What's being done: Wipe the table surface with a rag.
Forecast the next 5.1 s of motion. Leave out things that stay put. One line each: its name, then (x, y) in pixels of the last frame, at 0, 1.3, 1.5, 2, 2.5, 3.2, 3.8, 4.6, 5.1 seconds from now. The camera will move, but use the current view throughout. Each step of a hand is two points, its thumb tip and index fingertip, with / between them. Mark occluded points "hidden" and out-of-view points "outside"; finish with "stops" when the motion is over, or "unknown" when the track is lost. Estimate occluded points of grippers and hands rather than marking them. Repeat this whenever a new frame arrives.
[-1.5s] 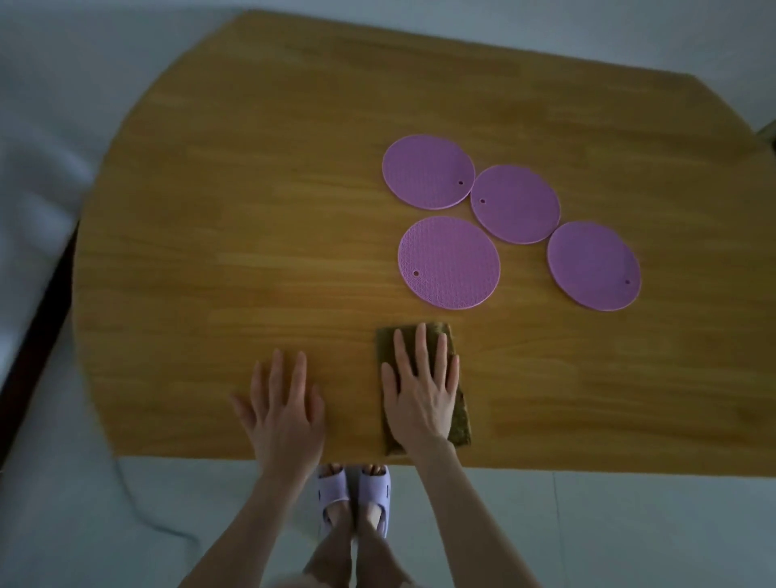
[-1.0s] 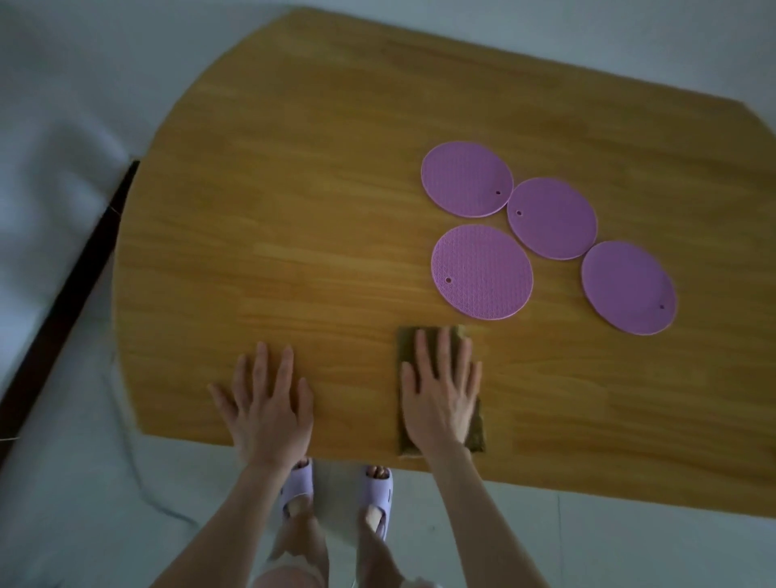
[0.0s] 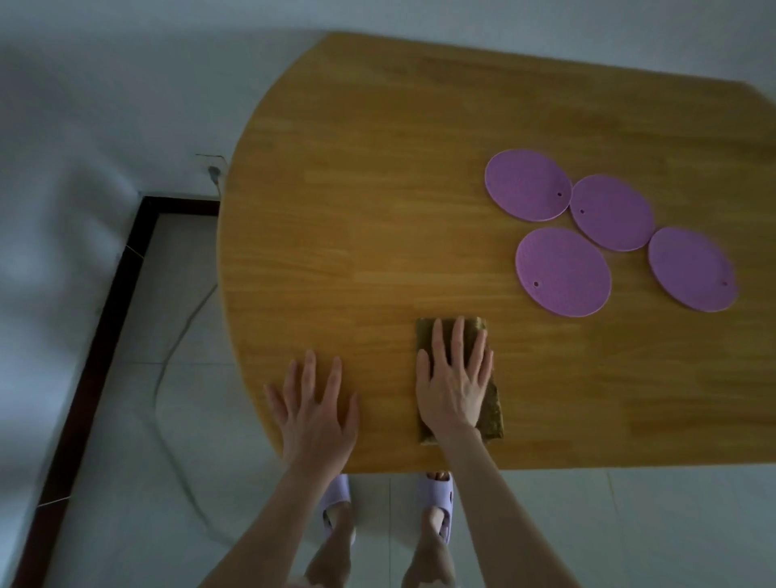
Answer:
olive green rag: (457, 379) (387, 344) (369, 379) (358, 345) (367, 326) (343, 273) (371, 228) (307, 185) (350, 183)
left hand: (354, 392)/(333, 363) (319, 403)/(300, 377) (320, 406)/(298, 381) (337, 417)/(301, 401) (339, 417)/(303, 404) (313, 314)/(284, 301) (316, 256)/(292, 241) (309, 242)/(287, 229) (320, 221)/(300, 212)
right hand: (423, 350)/(440, 324) (347, 328)/(357, 293) (330, 377)/(328, 340) (320, 349)/(311, 314) (326, 328)/(317, 293) (303, 271)/(300, 240) (337, 220)/(340, 192) (270, 179)/(268, 154) (317, 175)/(319, 150)

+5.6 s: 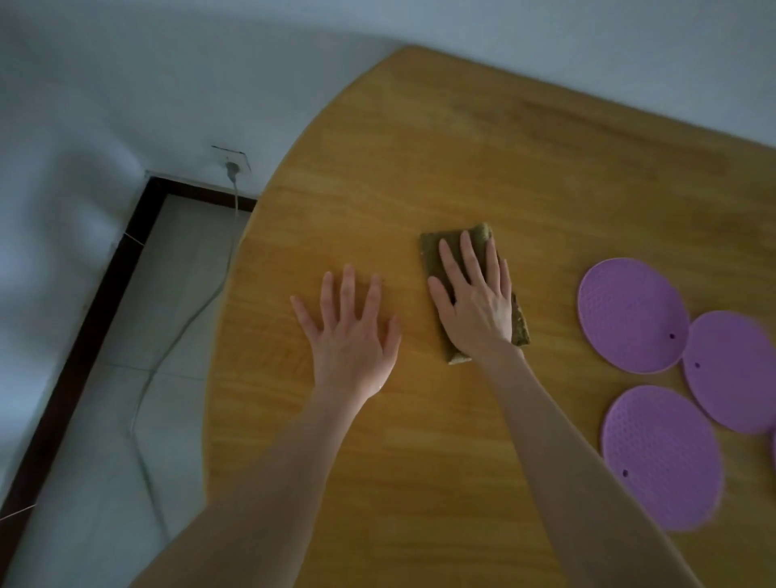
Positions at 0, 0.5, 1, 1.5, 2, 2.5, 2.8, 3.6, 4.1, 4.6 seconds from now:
olive green rag: (473, 293) (432, 259) (473, 262) (474, 204) (465, 204) (464, 263) (508, 303) (511, 491) (491, 564) (432, 585)
left hand: (397, 311)/(373, 267) (400, 310)/(375, 269) (405, 289)/(381, 252) (423, 260)/(394, 220) (424, 258)/(393, 219) (405, 259)/(386, 228) (395, 365)/(371, 324) (375, 478)/(349, 426) outside/(327, 539) outside/(289, 577)
right hand: (433, 276)/(447, 238) (394, 248)/(398, 212) (440, 245)/(449, 210) (438, 185)/(449, 155) (429, 186)/(437, 154) (426, 243)/(435, 208) (477, 274)/(495, 244) (474, 466)/(486, 412) (449, 540)/(458, 474) (385, 555)/(402, 496)

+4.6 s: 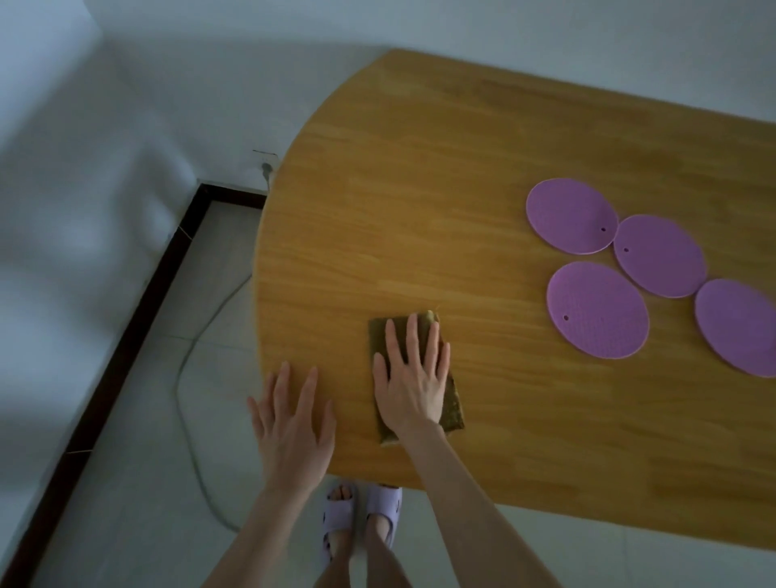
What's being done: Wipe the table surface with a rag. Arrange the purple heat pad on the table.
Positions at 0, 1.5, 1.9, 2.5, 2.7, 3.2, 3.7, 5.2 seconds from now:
olive green rag: (413, 377) (338, 400) stops
round purple heat pad: (598, 309) (598, 309) (598, 309) (592, 310) (591, 310) (579, 322) (422, 253) (356, 220)
left hand: (329, 401)/(310, 373) (366, 382)/(350, 358) (525, 352)/(494, 324) (581, 310)/(540, 287) (577, 310)/(542, 287) (546, 316)/(526, 311) (390, 249)/(375, 251) (511, 218)/(485, 207)
right hand: (379, 353)/(392, 325) (443, 381)/(464, 348) (605, 361)/(628, 336) (625, 312)/(649, 286) (625, 312)/(647, 287) (616, 324)/(628, 309) (459, 249)/(466, 234) (591, 222)/(608, 224)

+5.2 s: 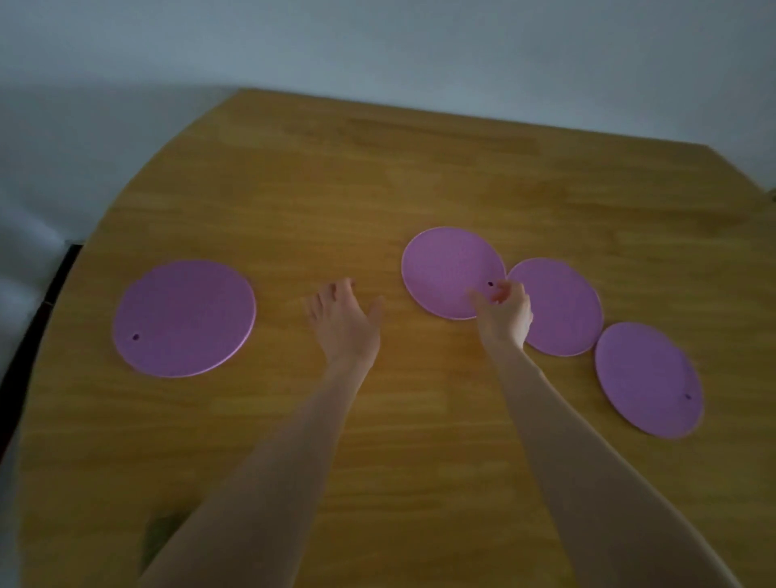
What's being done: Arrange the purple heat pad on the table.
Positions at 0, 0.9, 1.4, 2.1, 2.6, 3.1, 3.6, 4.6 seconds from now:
round purple heat pad: (452, 273) (454, 274) (456, 317) (439, 544) (432, 552) (426, 550) stops
round purple heat pad: (553, 307) (553, 307) (553, 307) (553, 307) (553, 307) (553, 307) (552, 307) (604, 404)
left hand: (377, 293)/(348, 280) (435, 285)/(402, 284) (422, 328)/(401, 337) (396, 576)/outside (405, 563)/(357, 553) (531, 388)/(487, 381) (539, 318)/(497, 317) (578, 413)/(558, 423)
right hand: (471, 286)/(492, 282) (495, 261)/(507, 255) (502, 309)/(515, 302) (496, 541)/(510, 523) (520, 522)/(537, 501) (606, 367)/(613, 361) (590, 289)/(603, 283) (651, 391)/(657, 382)

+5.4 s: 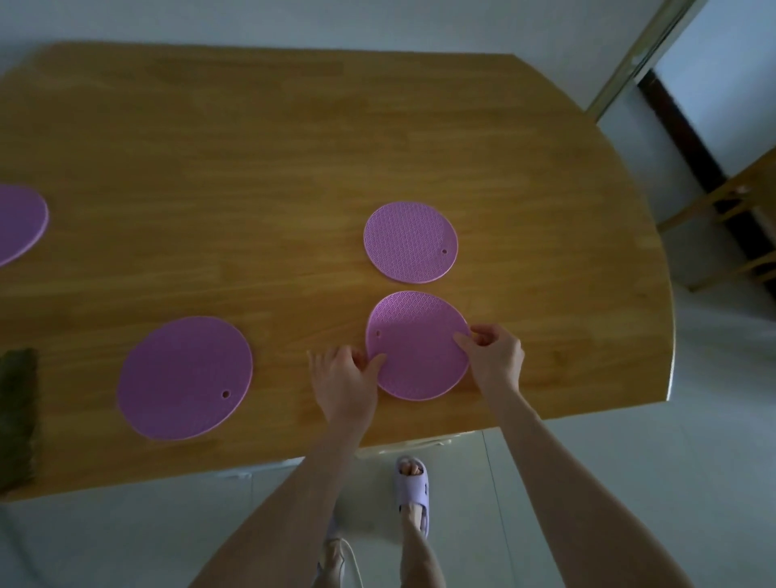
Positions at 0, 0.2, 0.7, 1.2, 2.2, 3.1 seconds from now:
round purple heat pad: (411, 242) (411, 242) (411, 242) (409, 243) (534, 201) (558, 203)
left hand: (382, 350)/(361, 359) (394, 346)/(373, 357) (388, 282)/(355, 287) (389, 244)/(358, 252) (511, 192)/(493, 197) (536, 190)/(506, 188)
right hand: (457, 332)/(468, 328) (463, 324)/(474, 319) (454, 253)/(472, 246) (437, 220)/(453, 213) (567, 189)/(583, 184) (589, 189)/(605, 184)

